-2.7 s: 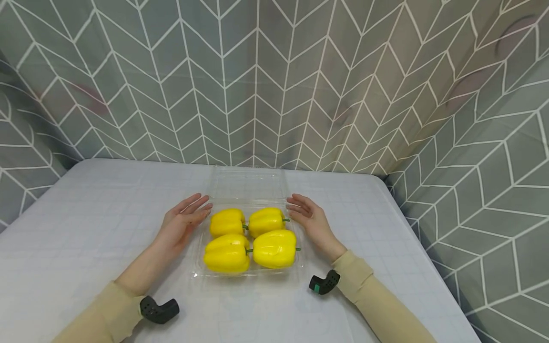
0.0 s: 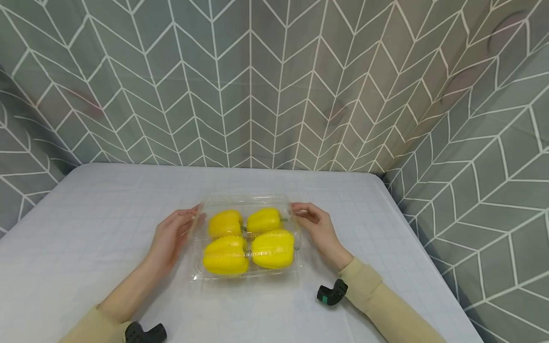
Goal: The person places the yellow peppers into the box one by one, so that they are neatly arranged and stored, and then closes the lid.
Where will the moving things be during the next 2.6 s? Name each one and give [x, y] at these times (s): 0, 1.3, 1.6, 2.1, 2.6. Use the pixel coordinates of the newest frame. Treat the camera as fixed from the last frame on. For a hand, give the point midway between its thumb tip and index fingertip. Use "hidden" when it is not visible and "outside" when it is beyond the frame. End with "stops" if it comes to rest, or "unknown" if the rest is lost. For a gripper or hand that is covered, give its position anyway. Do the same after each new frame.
left hand: [192, 215] [191, 256] [191, 258] [191, 256] [193, 252]
right hand: [291, 214] [295, 249] [295, 250] [296, 249] [298, 246]

